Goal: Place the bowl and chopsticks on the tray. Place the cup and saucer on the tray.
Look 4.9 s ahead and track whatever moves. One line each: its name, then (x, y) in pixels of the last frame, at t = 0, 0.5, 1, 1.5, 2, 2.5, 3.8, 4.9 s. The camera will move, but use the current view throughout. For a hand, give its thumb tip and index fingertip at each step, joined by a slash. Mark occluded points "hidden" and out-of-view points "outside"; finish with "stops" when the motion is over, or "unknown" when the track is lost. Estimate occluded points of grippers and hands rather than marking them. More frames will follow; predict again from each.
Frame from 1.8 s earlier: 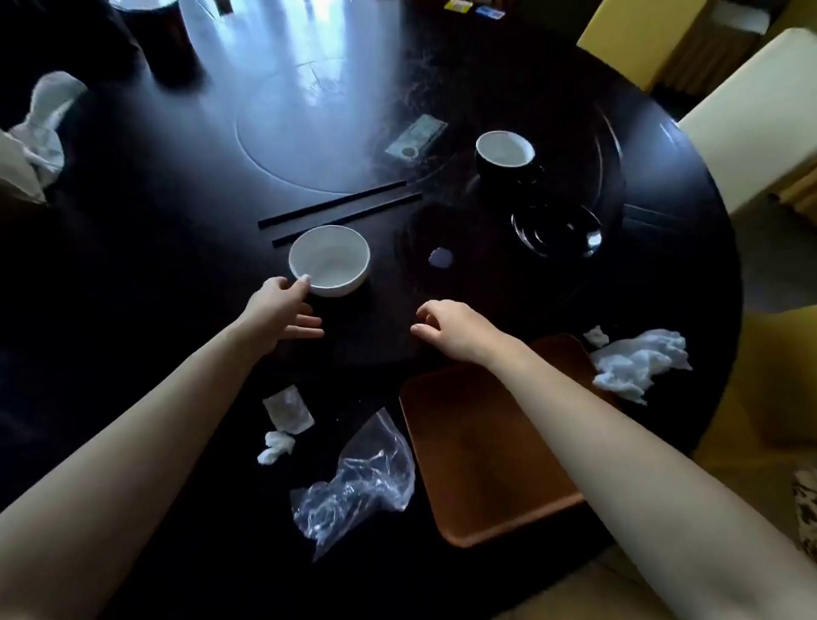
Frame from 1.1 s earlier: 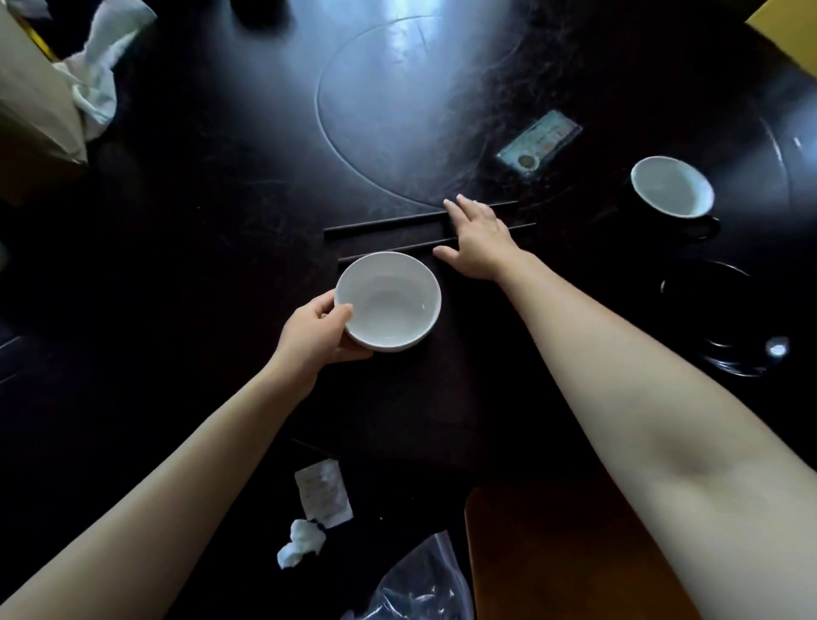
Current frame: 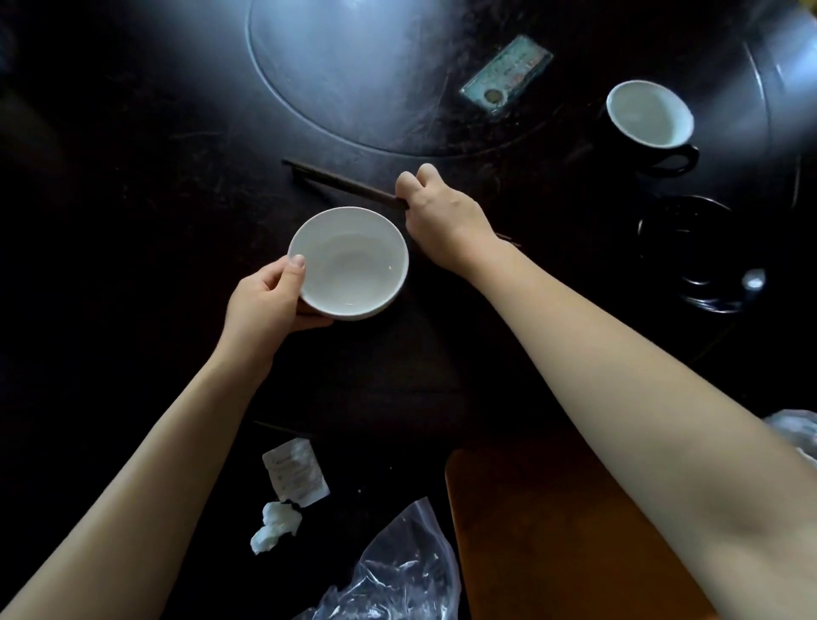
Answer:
white bowl: (347, 262) (426, 305) (458, 413) (474, 464) (515, 519) (609, 544) (693, 481) (693, 481)
pair of dark chopsticks: (389, 199) (465, 246) (584, 457) (550, 454) (543, 425) (553, 422) (553, 422) hidden
black saucer: (701, 253) (701, 253) (701, 253) (701, 253) (701, 253) (701, 253) (701, 253) (580, 243)
left hand: (299, 254)/(317, 252) (369, 299)/(393, 304) (396, 417)/(422, 416) (416, 467)/(439, 464) (464, 520)/(477, 505) (565, 532)/(568, 503) (499, 350)/(455, 306) (564, 235)/(569, 250)
right hand: (414, 204)/(407, 191) (519, 294)/(502, 290) (640, 494)/(625, 473) (601, 461)/(590, 445) (596, 443)/(604, 433) (671, 525)/(633, 519) (769, 342)/(740, 358) (670, 260)/(664, 268)

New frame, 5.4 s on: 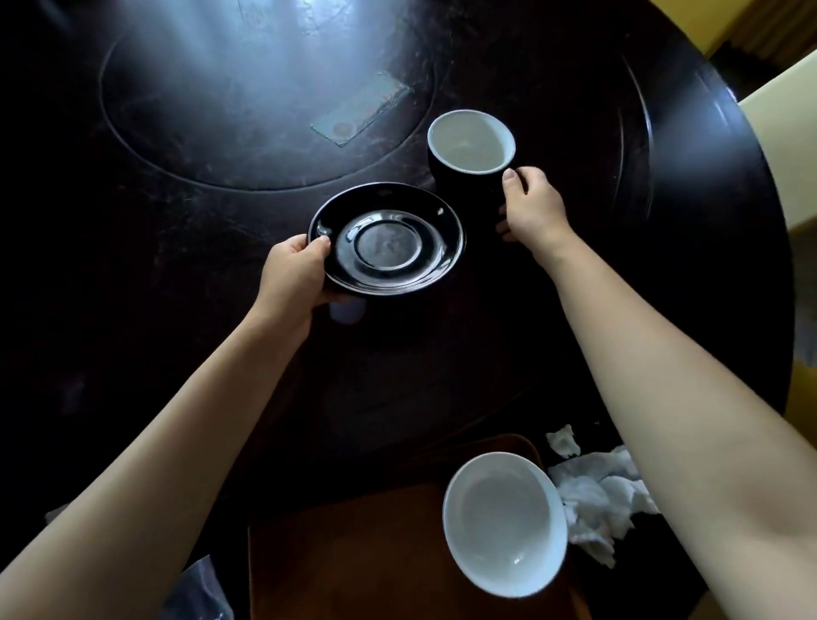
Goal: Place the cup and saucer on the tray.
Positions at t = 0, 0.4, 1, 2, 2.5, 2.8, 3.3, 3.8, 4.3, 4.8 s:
black saucer: (386, 239) (376, 246) (377, 303) outside (336, 610) (330, 609) (326, 581) (345, 585) (350, 600) (348, 586)
black cup with white inside: (471, 153) (474, 157) (498, 213) outside outside outside outside (351, 605) (354, 583) (352, 580)
left hand: (328, 236)/(345, 244) (318, 242)/(333, 250) (307, 297)/(328, 304) outside outside outside outside/(297, 612) outside/(267, 556) outside/(306, 548) outside/(263, 574)
right hand: (506, 168)/(509, 174) (499, 178)/(496, 206) (539, 252)/(538, 288) outside outside outside outside outside (422, 601)/(442, 595) (420, 612)/(416, 591)

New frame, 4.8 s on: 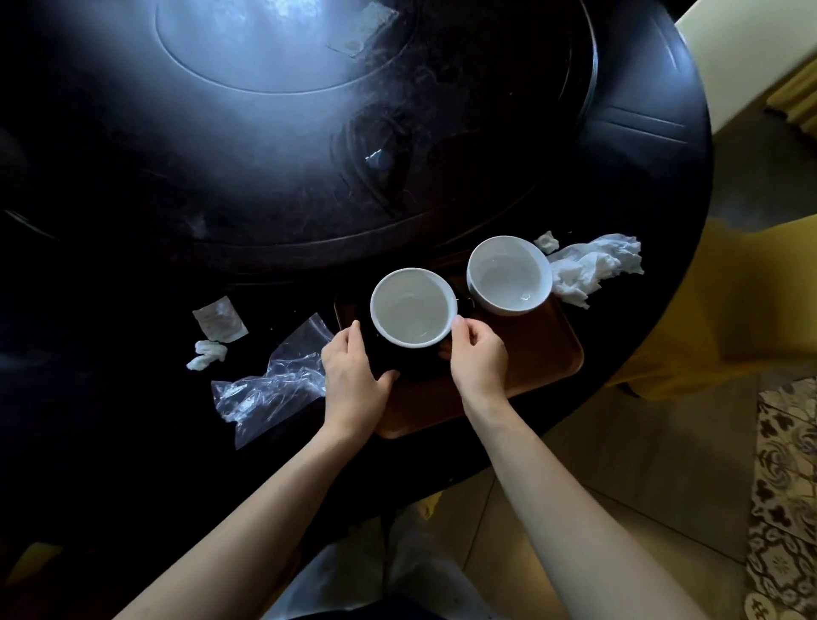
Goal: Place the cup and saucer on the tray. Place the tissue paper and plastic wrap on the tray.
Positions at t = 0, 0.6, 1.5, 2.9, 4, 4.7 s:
crumpled white tissue: (580, 271) (580, 271) (580, 271) (548, 249) (514, 353) (515, 354)
long crumpled white tissue: (617, 252) (617, 252) (617, 252) (549, 223) (549, 317) (547, 326)
left hand: (394, 368)/(353, 316) (393, 367)/(355, 322) (436, 415)/(393, 396) (438, 412)/(395, 393) (438, 413)/(396, 394) (366, 407)/(363, 390)
right hand: (461, 314)/(455, 319) (461, 303)/(451, 309) (591, 269)/(622, 245) (551, 253)/(543, 249) (527, 352)/(533, 329) (431, 386)/(425, 371)

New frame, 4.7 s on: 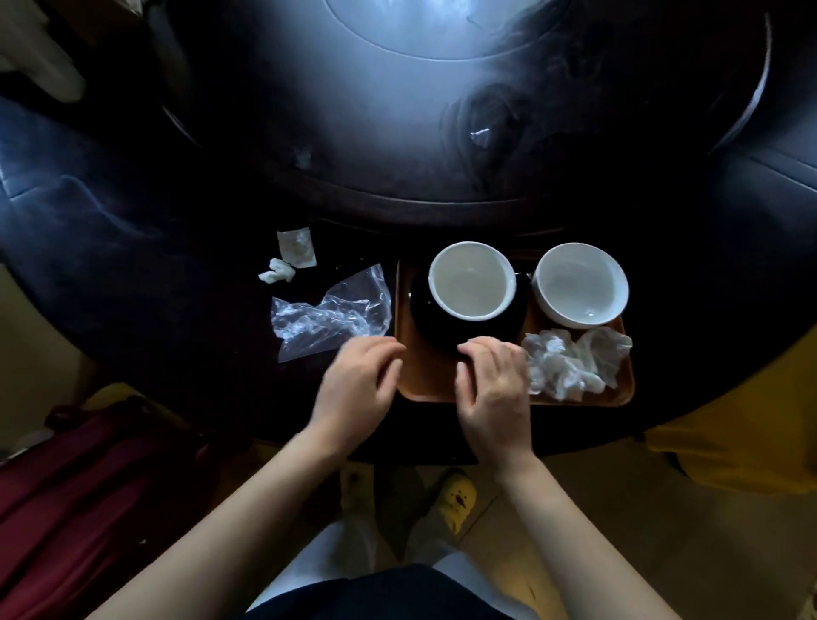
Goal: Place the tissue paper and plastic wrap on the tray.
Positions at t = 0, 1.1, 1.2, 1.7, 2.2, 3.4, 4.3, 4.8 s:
clear plastic wrap: (334, 316) (328, 327) (335, 331) (370, 344) (445, 358) (445, 383) (463, 373) (460, 371)
small white tissue wad: (277, 271) (290, 246) (292, 246) hidden hidden hidden hidden hidden
small square paper wrapper: (296, 247) (299, 246) (301, 246) (304, 248) (305, 252) (431, 368) (439, 365) (437, 367)
left hand: (397, 358)/(399, 344) (294, 247)/(286, 221) (294, 247)/(288, 221) (296, 253)/(288, 234) (303, 252)/(284, 233) (434, 367)/(428, 358) (435, 362)/(426, 353) (436, 384)/(428, 361)
right hand: (464, 360)/(463, 347) (339, 329)/(335, 321) (347, 333)/(343, 325) (379, 346)/(378, 338) (445, 368)/(455, 353) (455, 388)/(466, 363) (485, 388)/(490, 385) (482, 373)/(489, 368)

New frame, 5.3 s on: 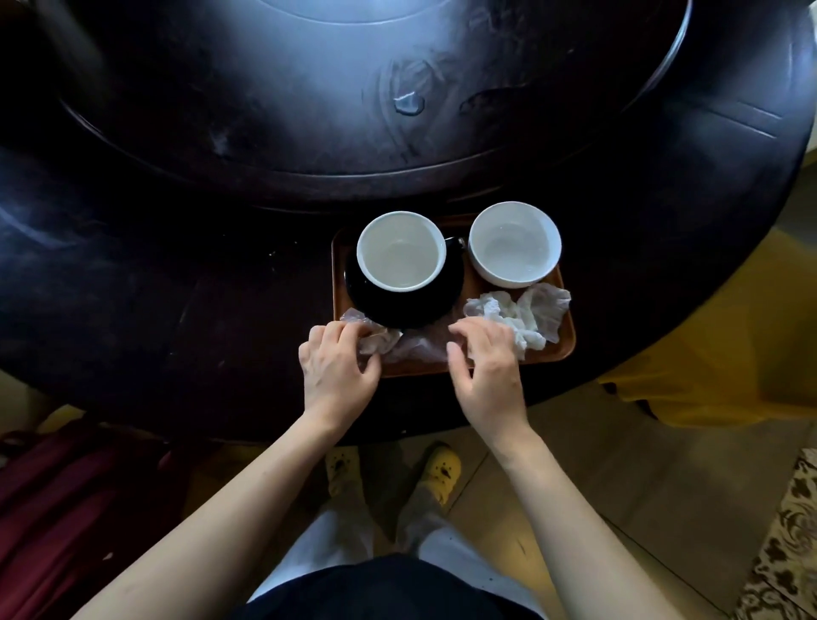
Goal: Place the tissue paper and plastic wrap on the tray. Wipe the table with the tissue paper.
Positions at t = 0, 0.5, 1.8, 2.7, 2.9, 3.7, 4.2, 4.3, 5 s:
crumpled white tissue: (508, 320) (489, 321) (519, 232) (429, 95) (433, 88) (416, 82) (402, 109) (411, 108) (423, 103)
clear plastic wrap: (408, 344) (360, 316) stops
left hand: (373, 353)/(366, 329) (370, 351)/(358, 327) (504, 250)/(511, 239) (425, 58)/(428, 60) (384, 65)/(389, 62) (329, 102)/(314, 74) stops
right hand: (456, 343)/(456, 329) (505, 323)/(508, 311) (553, 220)/(549, 213) (426, 83)/(430, 70) (432, 69)/(435, 65) (419, 76)/(412, 71) (406, 98)/(391, 96) (418, 100)/(404, 95) (420, 104)/(417, 90)

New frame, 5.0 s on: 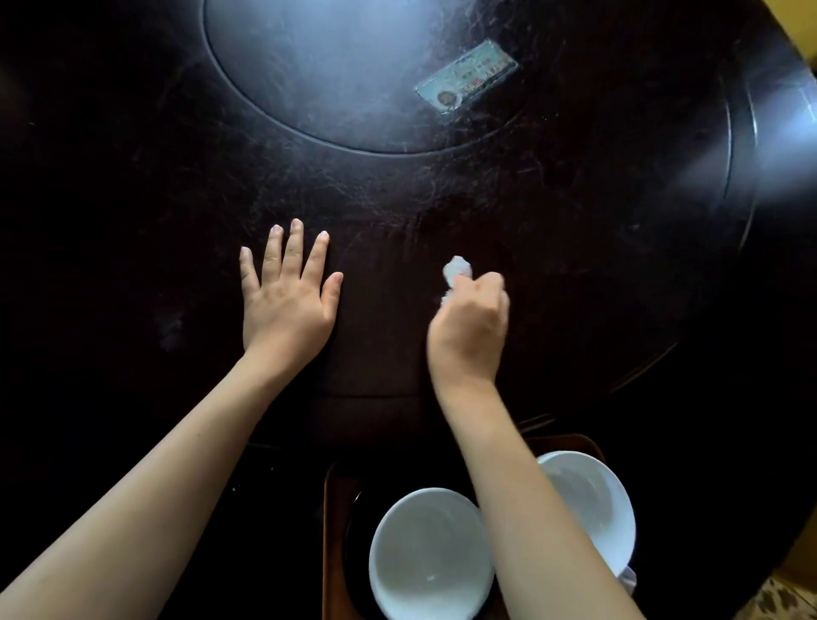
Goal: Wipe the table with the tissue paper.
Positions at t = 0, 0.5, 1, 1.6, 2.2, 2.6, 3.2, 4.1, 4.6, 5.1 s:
crumpled white tissue: (456, 274) (414, 348) (493, 323) (441, 325) (434, 346) (510, 259) (357, 315) (480, 343) (424, 406) (458, 402)
left hand: (335, 275)/(317, 229) (333, 274)/(316, 228) (334, 274)/(316, 228) (335, 273)/(317, 228) (334, 274)/(316, 228) (333, 274)/(316, 228) (332, 274)/(316, 229) (333, 273)/(317, 229) (334, 274)/(316, 229) (336, 333)/(319, 281)
right hand: (457, 292)/(454, 270) (432, 350)/(410, 352) (505, 314)/(494, 311) (470, 321)/(464, 329) (448, 350)/(438, 333) (516, 260)/(511, 264) (369, 313)/(358, 311) (487, 342)/(483, 336) (427, 398)/(430, 408) (464, 403)/(458, 395)

